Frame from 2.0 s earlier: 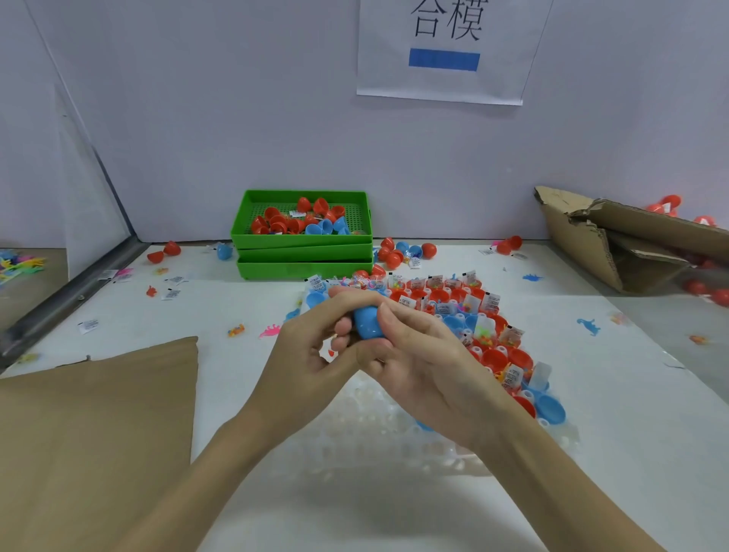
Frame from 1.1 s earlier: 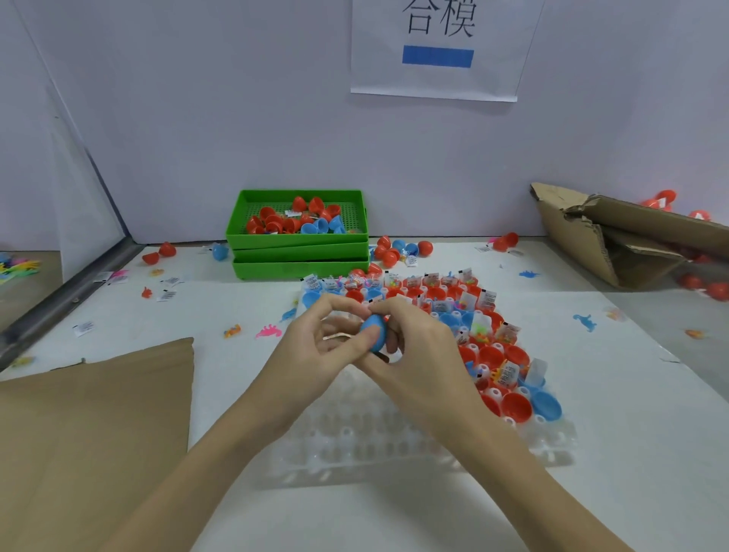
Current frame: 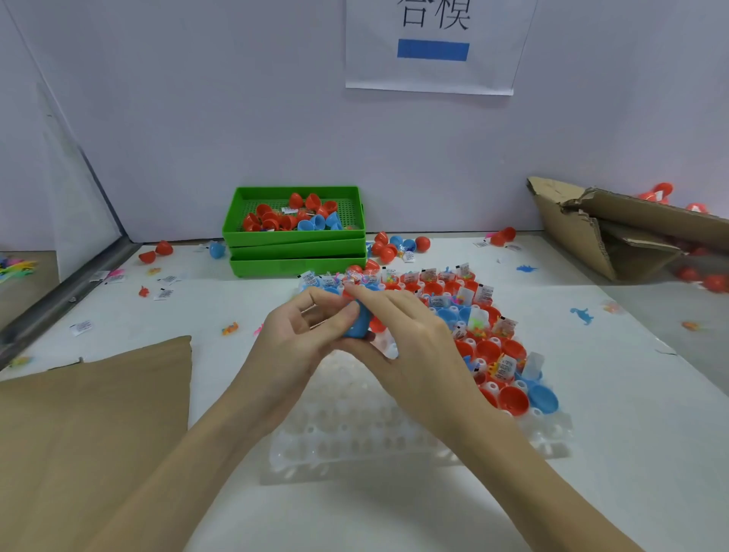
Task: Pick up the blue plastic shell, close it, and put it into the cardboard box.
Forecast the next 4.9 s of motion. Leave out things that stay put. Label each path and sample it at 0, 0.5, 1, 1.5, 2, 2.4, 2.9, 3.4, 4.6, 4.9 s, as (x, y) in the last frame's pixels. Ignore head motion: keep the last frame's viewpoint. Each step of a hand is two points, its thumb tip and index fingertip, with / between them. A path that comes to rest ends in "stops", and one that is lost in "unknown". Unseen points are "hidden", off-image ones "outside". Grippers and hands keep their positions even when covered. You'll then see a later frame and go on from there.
blue plastic egg shell: (358, 319) (365, 299) (618, 170) hidden hidden hidden hidden hidden hidden hidden
blue plastic egg shell: (308, 294) (308, 294) (308, 294) (308, 294) (308, 294) (305, 301) (360, 310) (356, 313) (351, 322) (354, 321)
left hand: (356, 300)/(359, 306) (319, 292)/(315, 301) (307, 302)/(297, 321) (302, 314)/(303, 301) (307, 308)/(309, 301) (306, 314)/(301, 303) (353, 326)/(352, 295) (363, 322)/(363, 288) (352, 322)/(350, 310) (362, 326)/(358, 315)
right hand: (344, 338)/(352, 286) (351, 311)/(353, 272) (507, 175)/(522, 187) (441, 276)/(428, 273) (425, 282)/(416, 276) (422, 287)/(409, 284) (375, 307)/(381, 270) (370, 313)/(370, 292) (363, 338)/(352, 307) (367, 334)/(351, 292)

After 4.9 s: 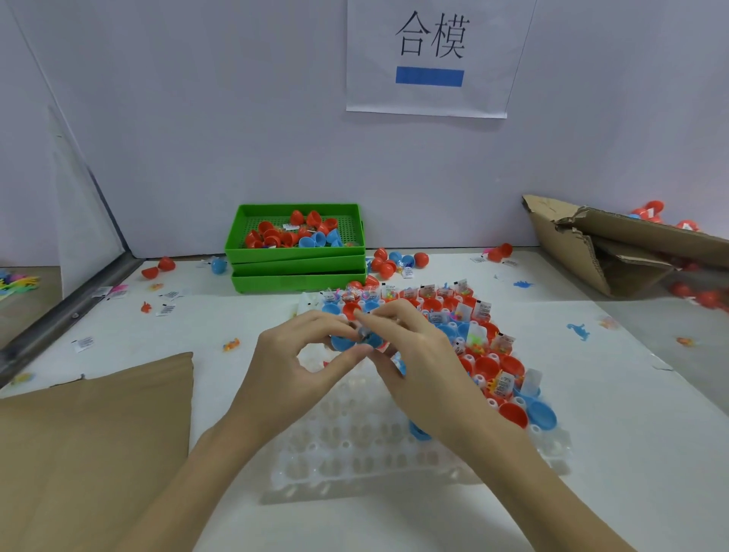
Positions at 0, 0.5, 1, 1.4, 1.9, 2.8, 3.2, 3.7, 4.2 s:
blue plastic egg shell: (355, 339) (360, 326) (362, 318) (357, 320) (356, 325) (373, 333) (373, 335) (358, 320) (376, 335)
left hand: (363, 343)/(359, 333) (352, 332)/(349, 310) (353, 336)/(354, 304) (359, 341)/(347, 304) (350, 342)/(343, 308) (359, 351)/(362, 317) (361, 353)/(363, 319) (353, 337)/(352, 300) (365, 351)/(366, 310)
right hand: (367, 351)/(351, 309) (360, 341)/(361, 312) (368, 330)/(365, 302) (376, 327)/(363, 298) (346, 348)/(356, 297) (354, 341)/(355, 318) (353, 342)/(352, 321) (372, 326)/(361, 305) (353, 338)/(355, 334)

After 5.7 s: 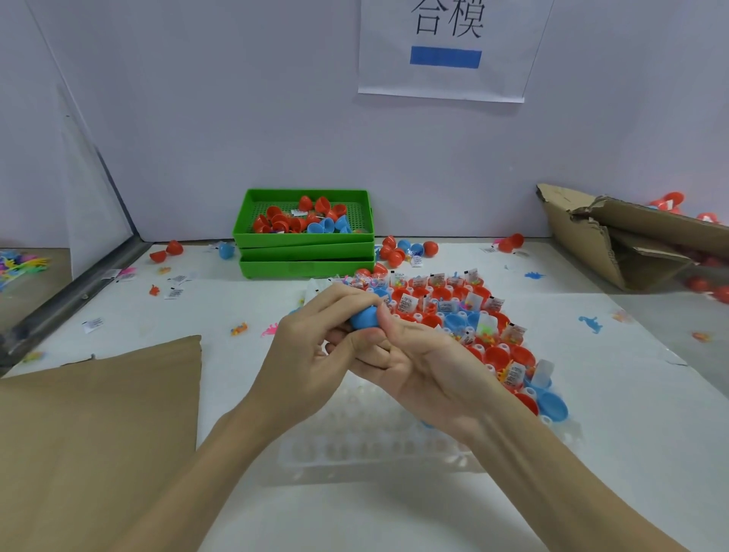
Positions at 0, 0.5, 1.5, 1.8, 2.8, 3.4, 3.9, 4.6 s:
blue plastic egg shell: (366, 319) (382, 321) (372, 318) (371, 320) hidden hidden hidden hidden
blue plastic egg shell: (341, 295) (341, 295) (341, 295) (341, 295) (341, 295) (341, 295) (341, 295) (364, 304)
left hand: (376, 327)/(380, 304) (349, 293)/(359, 300) (370, 311)/(391, 326) (378, 328)/(364, 317) (331, 319)/(336, 303) (344, 317)/(351, 311) (348, 315)/(352, 311) (370, 315)/(350, 284)
right hand: (373, 304)/(331, 304) (358, 337)/(370, 294) (361, 335)/(358, 299) (359, 343)/(360, 302) (465, 260)/(453, 260) (451, 274)/(438, 276) (424, 293)/(422, 276) (382, 323)/(382, 293)

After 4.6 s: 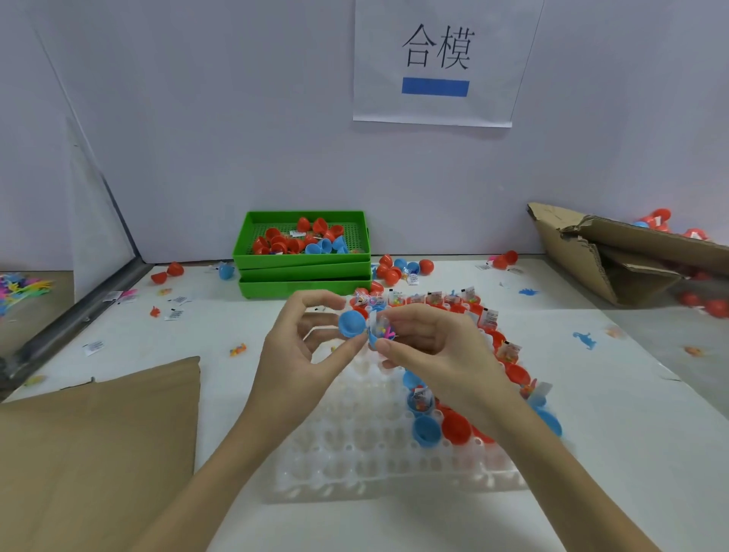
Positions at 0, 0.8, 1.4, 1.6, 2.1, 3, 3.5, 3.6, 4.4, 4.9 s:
blue plastic egg shell: (359, 326) (369, 339) (368, 329) (363, 331) (367, 335) (361, 330) (363, 334) (367, 338) (376, 334) (375, 329)
left hand: (364, 336)/(346, 306) (367, 336)/(366, 315) (362, 335)/(358, 314) (358, 332)/(349, 320) (360, 336)/(357, 321) (356, 333)/(349, 322) (372, 346)/(352, 328) (376, 351)/(352, 334) (383, 350)/(371, 326) (379, 340)/(369, 320)
right hand: (376, 344)/(377, 315) (363, 355)/(371, 321) (365, 342)/(372, 313) (360, 345)/(363, 316) (357, 350)/(366, 321) (359, 348)/(358, 306) (354, 360)/(365, 304) (358, 361)/(365, 313) (374, 357)/(368, 315) (369, 351)/(373, 299)

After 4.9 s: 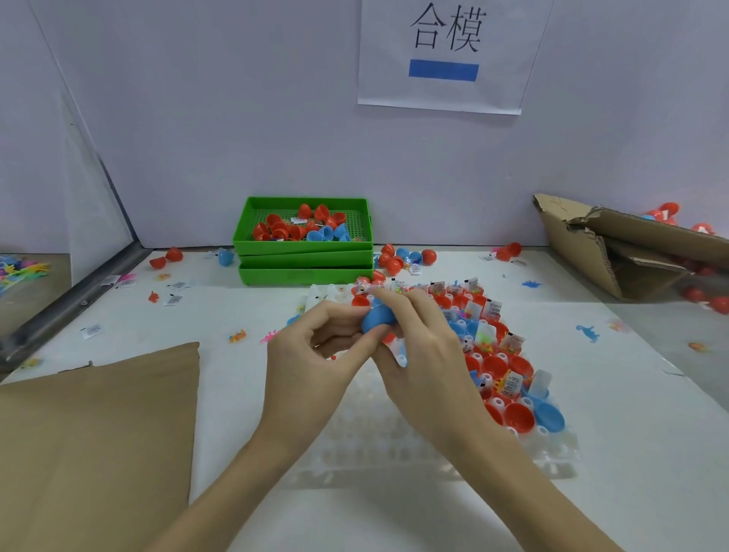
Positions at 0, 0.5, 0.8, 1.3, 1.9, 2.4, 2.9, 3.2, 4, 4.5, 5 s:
blue plastic egg shell: (378, 318) (381, 319) (381, 321) (375, 318) (376, 316) (373, 323) (368, 323) (370, 321) (364, 322) (369, 329) (372, 327)
left hand: (383, 328)/(373, 308) (372, 313)/(375, 324) (370, 310)/(380, 324) (361, 310)/(370, 300) (360, 313)/(372, 306) (369, 317)/(380, 315) (352, 303)/(384, 302) (354, 303)/(383, 306) (352, 301)/(392, 317) (362, 314)/(394, 330) (357, 308)/(402, 324)
right hand: (371, 339)/(377, 287) (364, 338)/(370, 298) (363, 338)/(371, 302) (357, 334)/(363, 287) (363, 326)/(365, 285) (358, 343)/(367, 284) (355, 342)/(355, 301) (356, 338)/(358, 300) (352, 345)/(362, 294) (349, 346)/(366, 303) (358, 335)/(364, 307)

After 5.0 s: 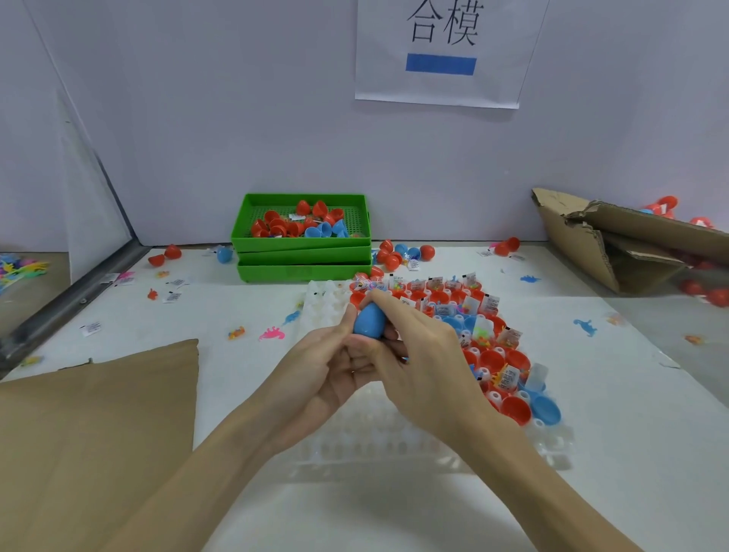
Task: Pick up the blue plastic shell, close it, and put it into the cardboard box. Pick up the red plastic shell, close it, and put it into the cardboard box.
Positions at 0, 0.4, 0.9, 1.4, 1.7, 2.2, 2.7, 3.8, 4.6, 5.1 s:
blue plastic egg shell: (369, 322) (373, 321) (370, 322) (466, 220) (573, 189) hidden hidden hidden hidden hidden
red plastic egg shell: (385, 327) (385, 327) (385, 327) (385, 327) (385, 327) (385, 327) (385, 327) (369, 311) (363, 322) (361, 315)
left hand: (354, 303)/(399, 319) (363, 311)/(385, 316) (361, 313)/(386, 322) (293, 275)/(336, 298) (283, 274)/(320, 300) (342, 319)/(346, 323) (375, 342)/(390, 342) (372, 329)/(364, 291) (351, 321)/(354, 305) (344, 307)/(348, 297)
right hand: (354, 330)/(361, 302) (354, 340)/(366, 286) (355, 336)/(357, 313) (463, 216)/(459, 215) (520, 169)/(509, 183) (464, 268)/(449, 264) (439, 284)/(428, 285) (381, 327)/(376, 299) (354, 337)/(363, 309) (354, 329)/(364, 295)

